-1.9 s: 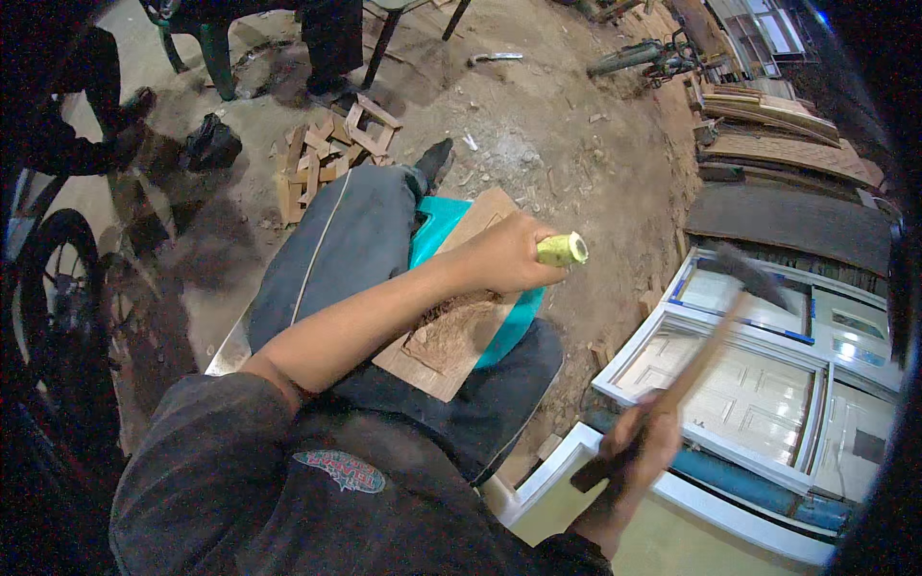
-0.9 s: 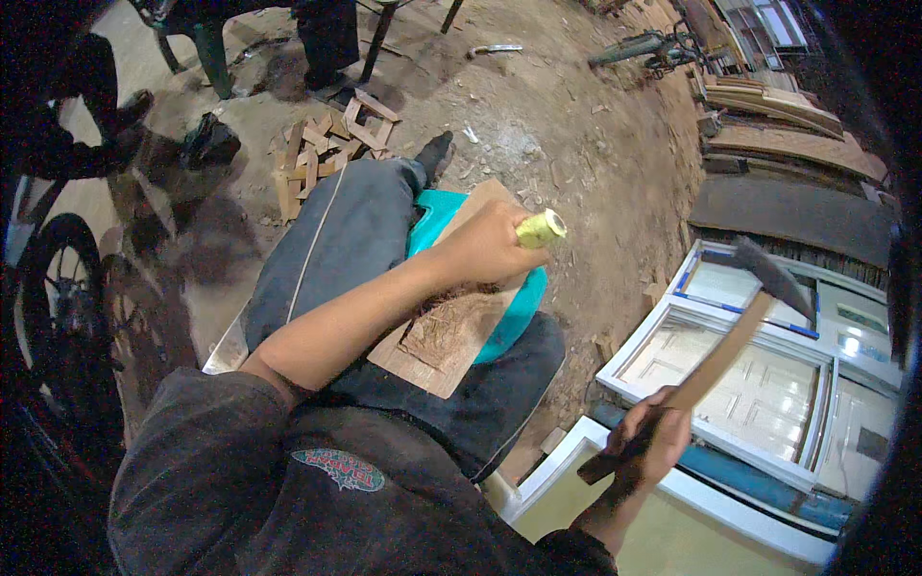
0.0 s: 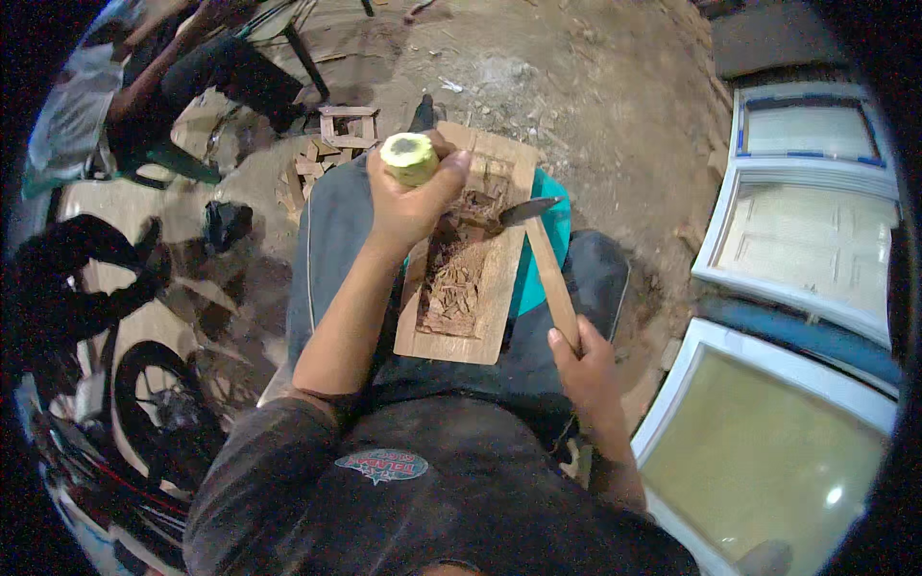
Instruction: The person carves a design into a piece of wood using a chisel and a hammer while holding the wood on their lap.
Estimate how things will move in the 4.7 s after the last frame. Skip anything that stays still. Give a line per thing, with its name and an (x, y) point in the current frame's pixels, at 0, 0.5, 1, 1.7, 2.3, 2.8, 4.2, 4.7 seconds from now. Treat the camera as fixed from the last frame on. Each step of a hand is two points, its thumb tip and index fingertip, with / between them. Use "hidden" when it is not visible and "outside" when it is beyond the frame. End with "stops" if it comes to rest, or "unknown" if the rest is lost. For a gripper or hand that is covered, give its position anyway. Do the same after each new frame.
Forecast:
chisel with yellow-green handle: (413, 167) (408, 179) (425, 189) (448, 219) (441, 189) (455, 161) (434, 155) (440, 155)
hammer with wooden handle: (553, 281) (553, 284) (552, 284) (556, 287) (575, 286) (594, 287) (576, 286) (576, 286)
left hand: (461, 151)/(454, 163) (459, 166)/(449, 181) (477, 178)/(462, 193) (498, 201)/(481, 209) (488, 187)/(473, 190) (486, 163)/(460, 132) (463, 157)/(436, 125) (468, 152)/(443, 126)
right hand: (554, 335)/(564, 335) (559, 330)/(568, 336) (559, 332)/(568, 342) (562, 334)/(568, 338) (574, 335)/(568, 318) (583, 328)/(579, 314) (572, 336)/(573, 317) (570, 337)/(572, 317)

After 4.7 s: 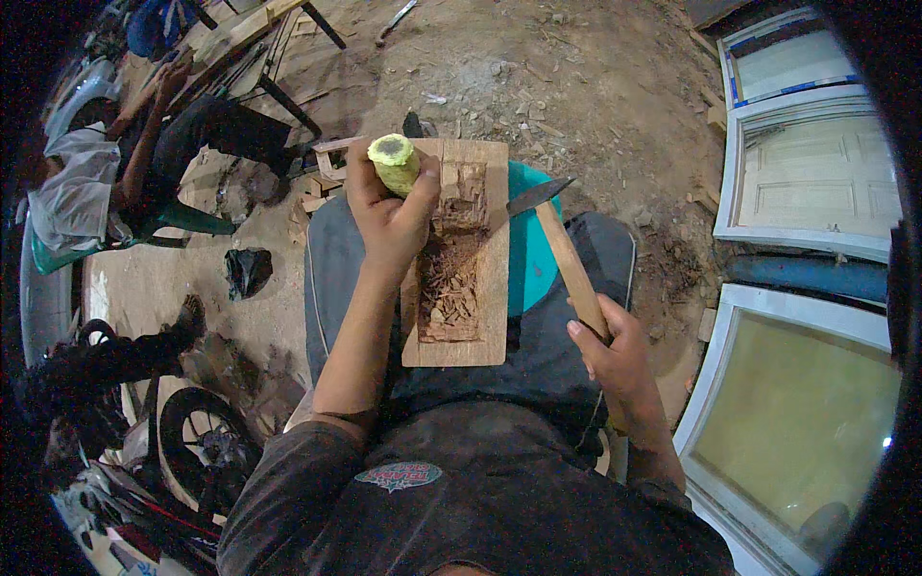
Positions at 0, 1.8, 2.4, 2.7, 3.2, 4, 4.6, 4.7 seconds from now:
chisel with yellow-green handle: (399, 171) (410, 149) (421, 143) (437, 142) (454, 139) (461, 150) (478, 169) (479, 169)
hammer with wooden handle: (573, 271) (585, 258) (577, 260) (570, 262) (581, 258) (598, 255) (716, 196) (764, 225)
left hand: (426, 163)/(395, 144) (440, 132)/(427, 129) (452, 129)/(437, 126) (470, 130)/(452, 124) (488, 133)/(471, 126) (492, 154)/(475, 133) (507, 178)/(493, 156) (506, 181)/(494, 159)
right hand: (576, 324)/(576, 303) (576, 317)/(568, 302) (573, 314)/(563, 298) (567, 316)/(559, 298) (576, 310)/(567, 294) (585, 303)/(582, 276) (682, 263)/(673, 230) (694, 284)/(686, 233)

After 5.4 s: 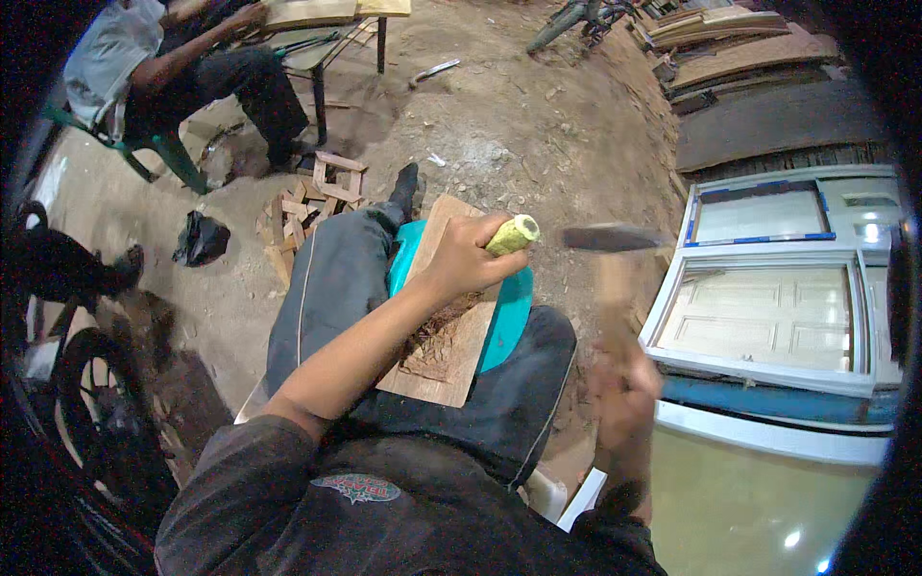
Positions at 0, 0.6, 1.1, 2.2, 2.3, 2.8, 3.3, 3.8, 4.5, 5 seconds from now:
chisel with yellow-green handle: (503, 242) (505, 246) (510, 254) (473, 234) (473, 238) (453, 234) (449, 223) (454, 234) (466, 249) (458, 270)
hammer with wooden handle: (617, 317) (756, 349) (752, 371) (515, 360) (512, 361) (526, 365) (517, 366) stops
left hand: (524, 255)/(518, 236) (525, 261)/(516, 243) (527, 271)/(518, 249) (506, 239)/(496, 227) (503, 239)/(493, 226) (442, 214)/(445, 184) (442, 201)/(445, 188) (450, 232)/(459, 219) (474, 255)/(474, 241) (493, 284)/(476, 271)
right hand: (606, 363)/(618, 344) (727, 366)/(705, 337) (726, 375)/(707, 348) (512, 383)/(516, 390) (508, 387)/(516, 391) (522, 390)/(526, 396) (513, 392)/(517, 394) stops

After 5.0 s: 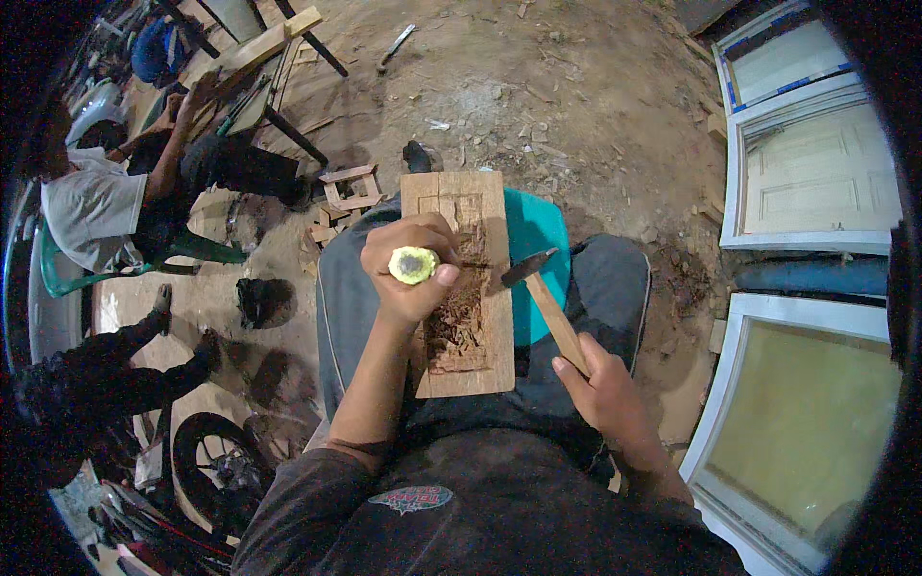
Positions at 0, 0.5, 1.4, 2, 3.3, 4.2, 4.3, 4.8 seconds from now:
chisel with yellow-green handle: (416, 265) (397, 268) (458, 230) (473, 222) (486, 224) (485, 214) (477, 216) (479, 223)
hammer with wooden handle: (560, 328) (570, 314) (596, 333) (596, 290) (645, 257) (609, 280) (600, 254) (619, 247)
left hand: (460, 266)/(445, 254) (443, 240)/(431, 251) (494, 240)/(481, 232) (500, 238)/(498, 214) (509, 243)/(504, 220) (506, 231)/(499, 210) (501, 233)/(494, 211) (496, 235)/(489, 220)
right hand: (560, 361)/(574, 353) (571, 349)/(583, 357) (585, 352)/(588, 337) (588, 291)/(596, 267) (640, 239)/(639, 244) (680, 276)/(651, 234) (619, 243)/(613, 215) (610, 233)/(619, 217)

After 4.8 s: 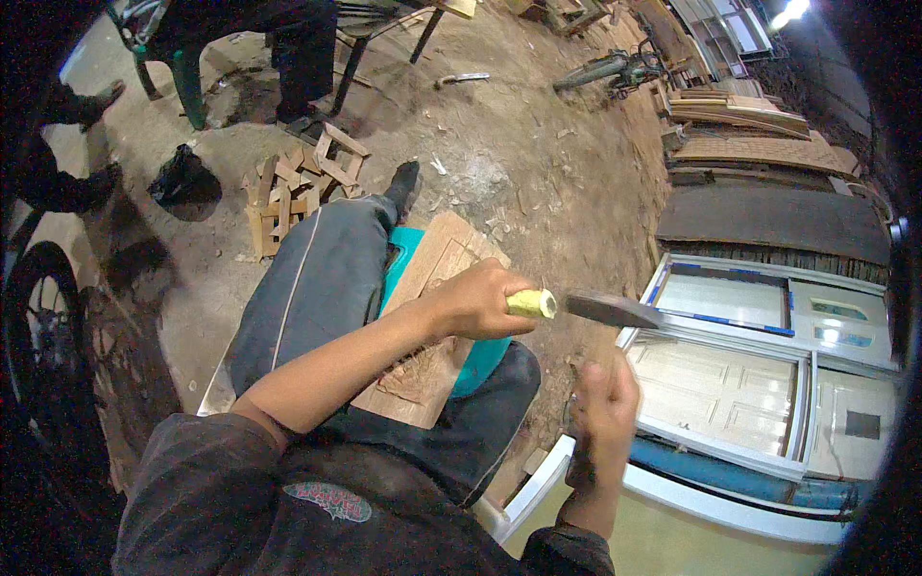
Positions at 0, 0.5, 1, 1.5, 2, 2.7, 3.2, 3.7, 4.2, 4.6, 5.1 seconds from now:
chisel with yellow-green handle: (519, 302) (513, 299) (511, 296) (509, 285) (462, 225) (480, 250) (476, 236) (470, 243) (477, 277) (464, 278) (458, 290)
hammer with wooden handle: (598, 374) (602, 372) (605, 373) (583, 380) (483, 416) (485, 414) (478, 412) (478, 411) (479, 413) (490, 409) (473, 410)
left hand: (529, 320)/(524, 304) (526, 321)/(525, 301) (522, 319)/(522, 300) (526, 305)/(519, 292) (471, 197)/(472, 233) (497, 234)/(486, 255) (491, 218)/(480, 245) (483, 226)/(475, 250) (496, 283)/(477, 281) (490, 292)/(472, 284) (485, 307)/(466, 295)
right hand: (604, 365)/(604, 357) (609, 369)/(611, 356) (608, 366)/(605, 360) (572, 362)/(572, 356) (472, 412)/(474, 417) (479, 420)/(480, 410) (470, 417)/(475, 412) (470, 417)/(476, 411) (471, 418)/(478, 410) (482, 418)/(490, 405) (467, 422)/(476, 415)

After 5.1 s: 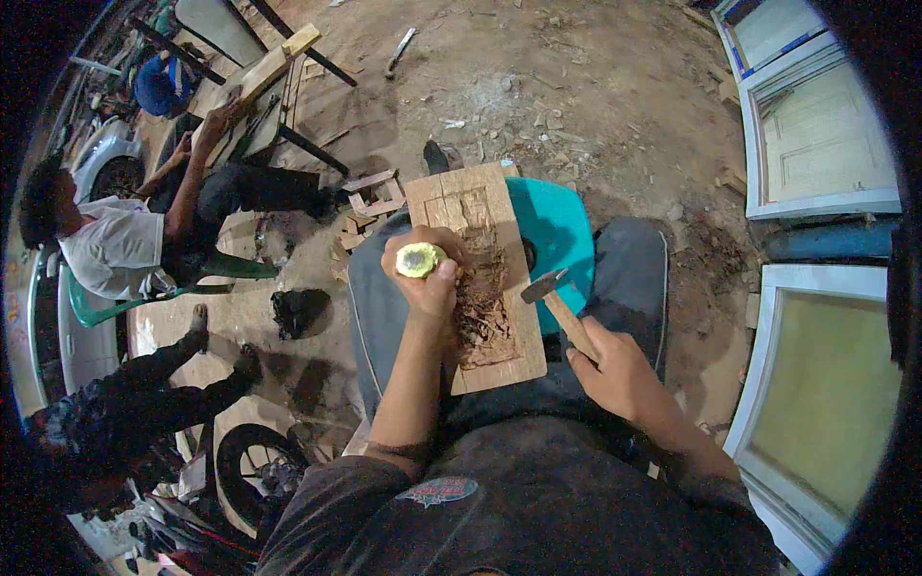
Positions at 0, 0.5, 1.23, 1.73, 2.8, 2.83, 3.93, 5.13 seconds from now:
chisel with yellow-green handle: (421, 261) (419, 265) (407, 260) (411, 262) (422, 249) (420, 249) (407, 242) (456, 236)
hammer with wooden handle: (578, 336) (582, 333) (582, 336) (582, 335) (575, 339) (574, 339) (581, 337) (605, 312)
left hand: (444, 257)/(450, 249) (444, 261)/(450, 257) (424, 261)/(442, 249) (430, 258)/(446, 252) (451, 246)/(450, 246) (449, 246)/(449, 244) (440, 228)/(441, 238) (491, 235)/(481, 234)
right hand: (575, 352)/(585, 338) (576, 349)/(585, 330) (576, 349)/(588, 331) (576, 350)/(588, 331) (578, 362)/(580, 320) (577, 362)/(579, 321) (578, 361)/(587, 338) (599, 340)/(596, 331)

